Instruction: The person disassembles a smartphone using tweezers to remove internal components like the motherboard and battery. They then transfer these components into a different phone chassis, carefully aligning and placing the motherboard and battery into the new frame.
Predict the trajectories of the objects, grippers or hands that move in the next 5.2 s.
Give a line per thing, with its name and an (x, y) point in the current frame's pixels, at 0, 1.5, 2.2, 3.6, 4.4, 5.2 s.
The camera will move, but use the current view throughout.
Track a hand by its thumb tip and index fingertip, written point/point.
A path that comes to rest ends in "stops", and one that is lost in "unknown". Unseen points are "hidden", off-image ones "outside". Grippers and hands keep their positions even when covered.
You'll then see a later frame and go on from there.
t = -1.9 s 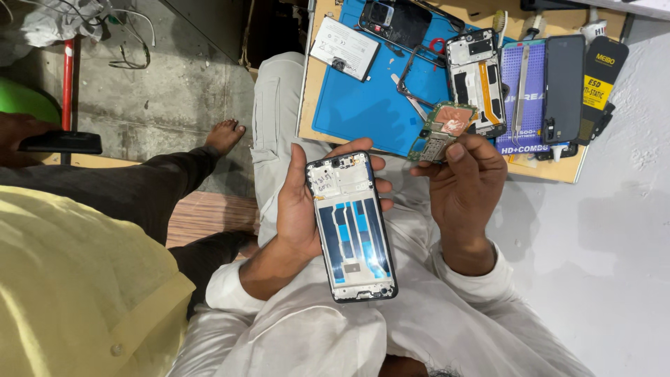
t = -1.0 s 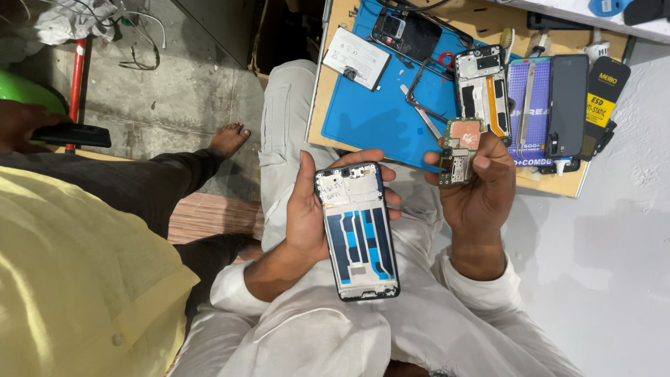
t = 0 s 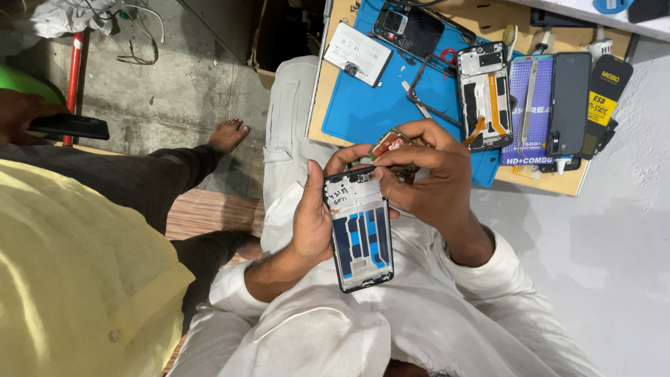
phone chassis with blue adhesive strips: (359, 229) (353, 210) (360, 214) (355, 213) (354, 163) (352, 168)
green motherboard with copper shield: (396, 150) (382, 191) (375, 181) (419, 195) (408, 170) (408, 175)
left hand: (306, 159)/(369, 148) (296, 145)/(361, 133) (305, 147)/(364, 136) (294, 144)/(359, 137) (308, 126)/(323, 100) (313, 133)/(322, 108)
right hand: (378, 170)/(378, 158) (349, 173)/(358, 169) (341, 168)/(354, 170) (378, 177)/(384, 173) (385, 167)/(385, 164) (383, 172)/(385, 171)

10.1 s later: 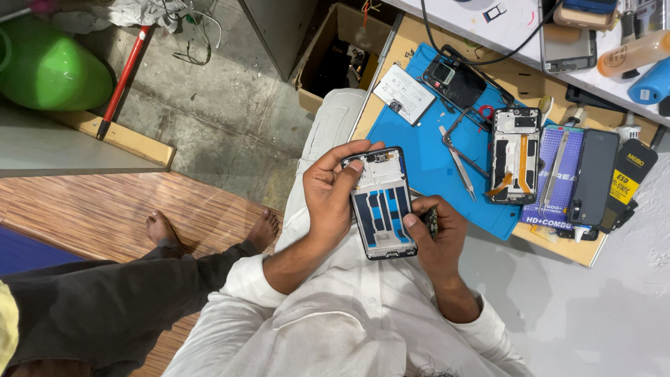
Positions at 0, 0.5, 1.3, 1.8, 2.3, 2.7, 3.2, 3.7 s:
phone chassis with blue adhesive strips: (380, 203) (380, 203) (379, 204) (381, 205) (378, 198) (388, 225) (391, 234) (382, 218)
green motherboard with copper shield: (430, 222) (431, 222) (430, 221) (430, 223) (436, 213) (464, 192) (430, 173) (455, 146)
left hand: (359, 162)/(368, 143) (362, 163)/(369, 145) (356, 166)/(369, 144) (359, 170)/(365, 139) (320, 145)/(389, 129) (354, 159)/(415, 165) (366, 166)/(421, 182) (352, 153)/(409, 164)
right hand: (408, 215)/(411, 212) (408, 215)/(412, 214) (408, 215)/(412, 215) (408, 216)/(411, 215) (413, 207)/(413, 204) (425, 182)/(444, 171) (394, 173)/(405, 164) (466, 127)/(458, 109)

